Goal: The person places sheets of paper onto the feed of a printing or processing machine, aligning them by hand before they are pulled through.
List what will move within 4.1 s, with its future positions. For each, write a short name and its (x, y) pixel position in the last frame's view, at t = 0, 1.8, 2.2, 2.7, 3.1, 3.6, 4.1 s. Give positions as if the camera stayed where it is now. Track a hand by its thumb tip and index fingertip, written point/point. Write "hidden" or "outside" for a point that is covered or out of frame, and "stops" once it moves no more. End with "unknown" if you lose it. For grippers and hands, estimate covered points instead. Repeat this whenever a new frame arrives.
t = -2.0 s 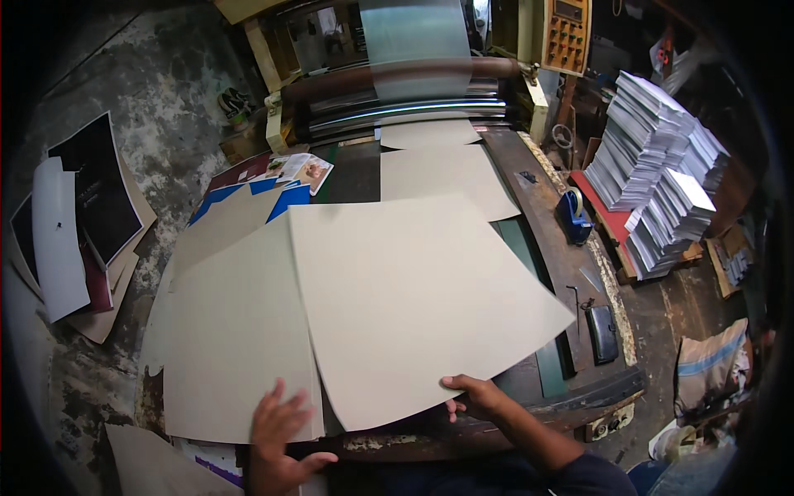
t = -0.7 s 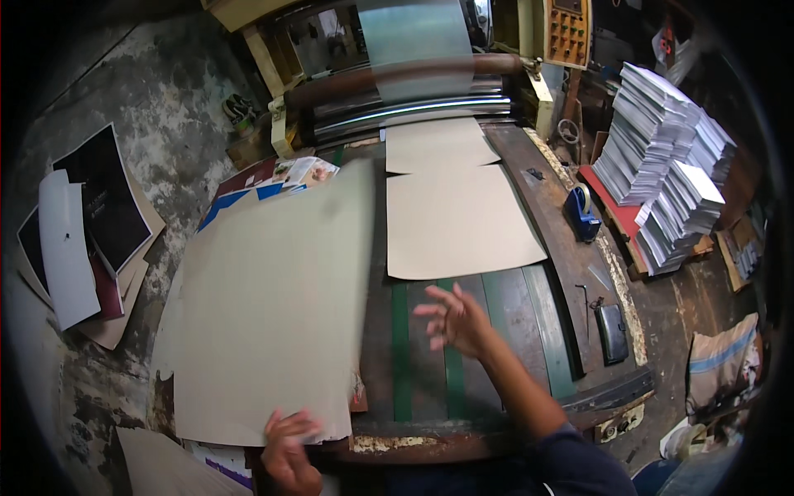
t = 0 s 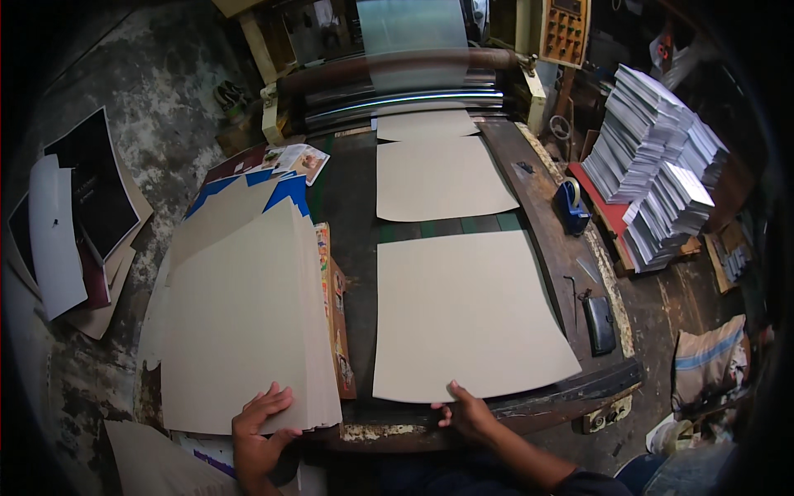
beige paper sheet: (463, 310) (449, 154) stops
beige paper sheet: (238, 316) (473, 325) (460, 206) stops
beige paper sheet: hidden (252, 352) (241, 382) (259, 363) (437, 277) (480, 353) (472, 344)
beige paper sheet: hidden hidden hidden hidden (249, 319) (249, 319) (225, 353)
left hand: (310, 435)/(288, 399) (258, 388)/(261, 373) (283, 391)/(280, 383) (266, 417)/(286, 405) (344, 457)/(343, 424) (305, 430)/(290, 365) (267, 379)/(281, 372)
right hand: (452, 381)/(440, 389) (465, 392)/(446, 402) (519, 427)/(463, 399) (427, 452)/(423, 395) (466, 382)/(456, 396) (470, 433)/(455, 440) (480, 359)/(468, 364)

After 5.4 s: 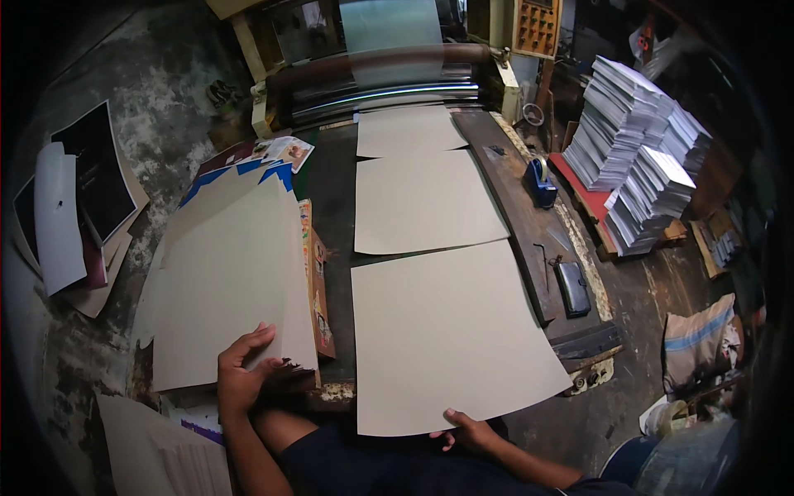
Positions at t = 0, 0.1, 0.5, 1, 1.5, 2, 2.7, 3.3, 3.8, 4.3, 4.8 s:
beige paper sheet: (447, 335) (447, 336) (431, 299) (382, 124) (382, 124) (382, 124) (382, 124) (382, 124) hidden hidden hidden
beige paper sheet: (223, 285) (223, 285) (215, 286) (310, 265) (447, 330) (448, 343) (417, 134) stops
beige paper sheet: hidden hidden hidden (171, 340) (171, 340) (220, 289) (205, 283) (398, 306) (499, 342) (491, 338) (455, 290)
beige paper sheet: hidden hidden hidden hidden hidden hidden hidden (251, 254) (251, 254) (251, 254) (224, 279)
left hand: (285, 363)/(271, 334) (278, 357)/(270, 336) (249, 333)/(263, 336) (286, 383)/(304, 388) (297, 376)/(277, 341) (244, 336)/(246, 320) (240, 334)/(254, 339) (354, 439)/(348, 410) (250, 350)/(247, 334) (226, 320)/(224, 324) (248, 349)/(252, 359)
right hand: (447, 409)/(435, 416) (447, 406)/(435, 414) (448, 359)/(434, 368) (462, 341)/(439, 337) (457, 393)/(447, 400) (456, 419)/(441, 424) (481, 370)/(485, 360) (461, 371)/(448, 369) (440, 430)/(421, 436) (426, 418)/(407, 424) (451, 364)/(432, 373)

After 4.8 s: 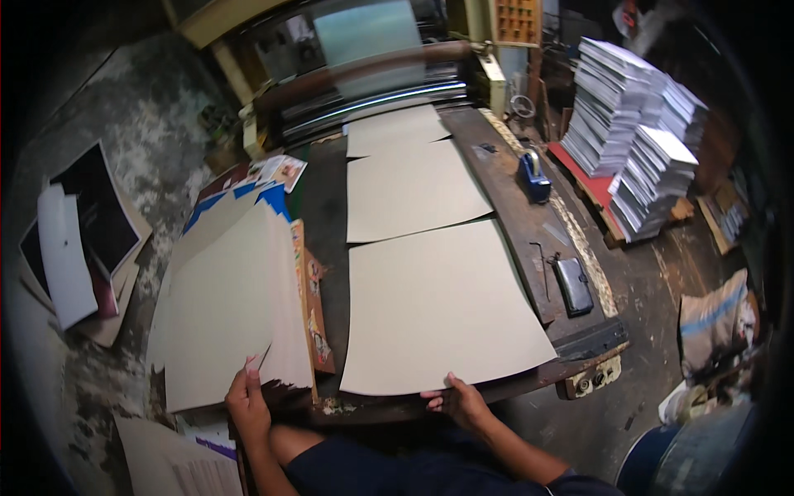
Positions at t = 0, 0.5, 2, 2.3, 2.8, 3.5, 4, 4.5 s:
beige paper sheet: (437, 304) (306, 179) stops
beige paper sheet: (223, 304) (270, 299) (413, 316) (391, 229) stops
beige paper sheet: hidden (176, 362) (211, 314) (195, 311) (350, 329) (403, 370) (388, 329) (380, 231)
beige paper sheet: hidden hidden hidden hidden (222, 312) (222, 312) (217, 310) (233, 296)
left hand: (249, 368)/(254, 376) (295, 408)/(302, 408) (255, 361)/(261, 363) (219, 363)/(239, 373) (326, 422)/(319, 409) (289, 374)/(269, 352) (266, 369)/(263, 363) (242, 376)/(258, 382)
right hand: (451, 373)/(432, 382) (463, 353)/(443, 347) (469, 374)/(454, 385) (471, 362)/(464, 360) (466, 374)/(454, 369) (465, 435)/(449, 442) (469, 389)/(450, 395) (483, 371)/(478, 361)

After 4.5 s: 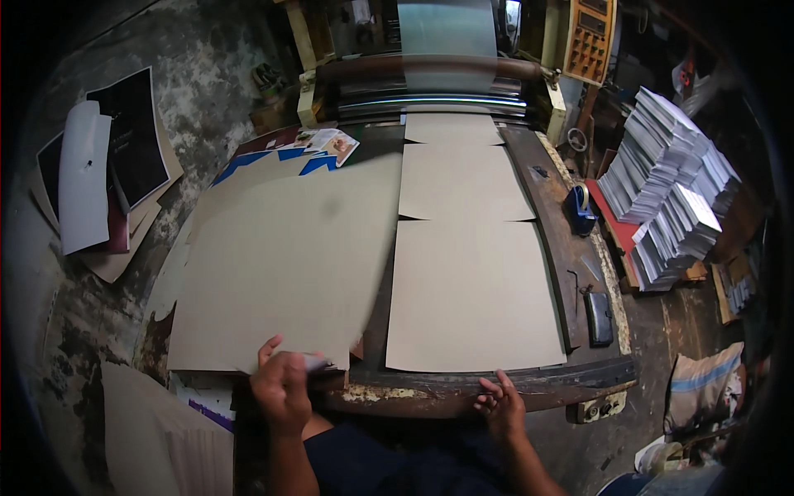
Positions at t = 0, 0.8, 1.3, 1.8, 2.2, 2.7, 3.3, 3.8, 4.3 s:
beige paper sheet: (292, 260) (476, 364) (494, 349) (518, 310) (491, 141) (491, 141) (491, 141) (491, 141) hidden
beige paper sheet: hidden (260, 274) (274, 282) (281, 260) (292, 259) (467, 332) (503, 374) (523, 340) (439, 202)
left hand: (285, 351)/(298, 360) (330, 374)/(314, 343) (304, 345)/(300, 331) (274, 330)/(279, 331) (262, 357)/(271, 354) outside outside (309, 316)/(300, 282) (307, 354)/(307, 317)
right hand: (509, 382)/(501, 372) (481, 432)/(467, 435) (477, 430)/(459, 433) (471, 382)/(457, 382) (482, 381)/(474, 369) (469, 412)/(455, 415) (467, 435)/(455, 437) (478, 407)/(465, 417) (481, 370)/(471, 363)

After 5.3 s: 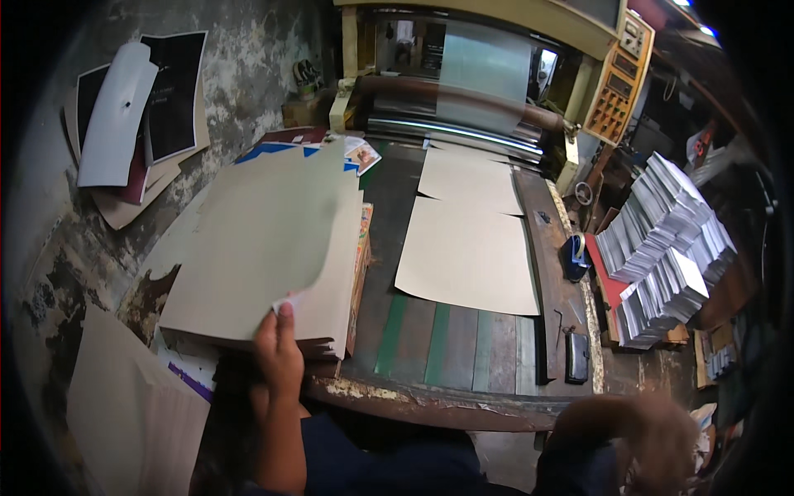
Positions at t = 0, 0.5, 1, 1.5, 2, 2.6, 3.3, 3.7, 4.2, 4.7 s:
beige paper sheet: (258, 242) (437, 296) (461, 313) (500, 268) stops
beige paper sheet: hidden (264, 252) (264, 252) (264, 252) (278, 256) (425, 295) (471, 303) (467, 233) stops
beige paper sheet: hidden hidden hidden hidden hidden (268, 257) (279, 247) (266, 248) (437, 330) (461, 349)
left hand: (282, 308)/(290, 300) (386, 459)/(431, 426) outside (317, 308)/(307, 277) (289, 302)/(299, 304) (363, 390)/(355, 362) (291, 309)/(296, 319) (312, 327)/(316, 336) (337, 367)/(329, 330) (300, 324)/(298, 320)
right hand: (630, 455)/(591, 457) (453, 373)/(444, 381) (453, 373)/(444, 378) (456, 340)/(436, 342) outside/(371, 484) (444, 367)/(433, 369) (454, 358)/(441, 364) (473, 333)/(452, 336) (456, 397)/(446, 402) (450, 418)/(431, 424)

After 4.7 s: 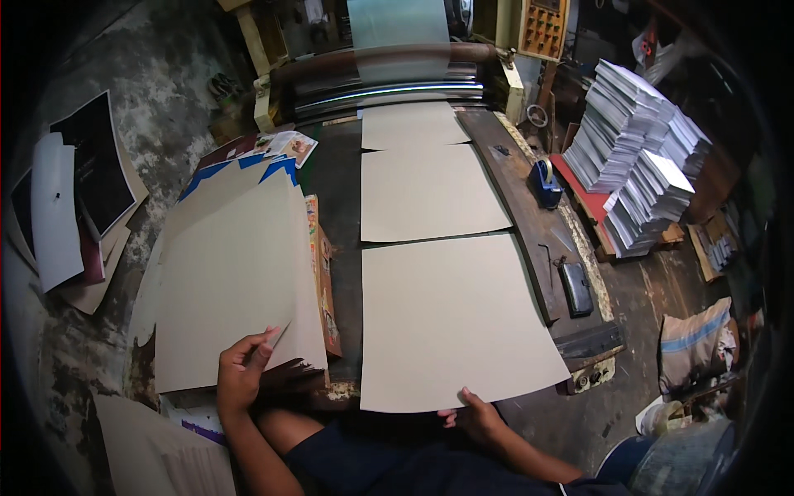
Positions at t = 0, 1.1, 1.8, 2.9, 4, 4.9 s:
beige paper sheet: (450, 320) (417, 212) stops
beige paper sheet: (227, 285) (439, 322) (442, 336) (444, 255) (369, 235) (369, 235)
beige paper sheet: hidden (223, 286) (222, 288) (227, 283) (444, 335) (446, 269)
beige paper sheet: hidden hidden hidden hidden (214, 312) (226, 289)
left hand: (274, 346)/(273, 342) (308, 357)/(278, 331) (255, 324)/(248, 323) (216, 356)/(236, 357) outside (273, 363)/(271, 352)
right hand: (464, 389)/(447, 399) (480, 383)/(472, 392) (470, 396)/(457, 406) (462, 314)/(443, 321) (463, 399)/(451, 407) (463, 331)/(448, 337)

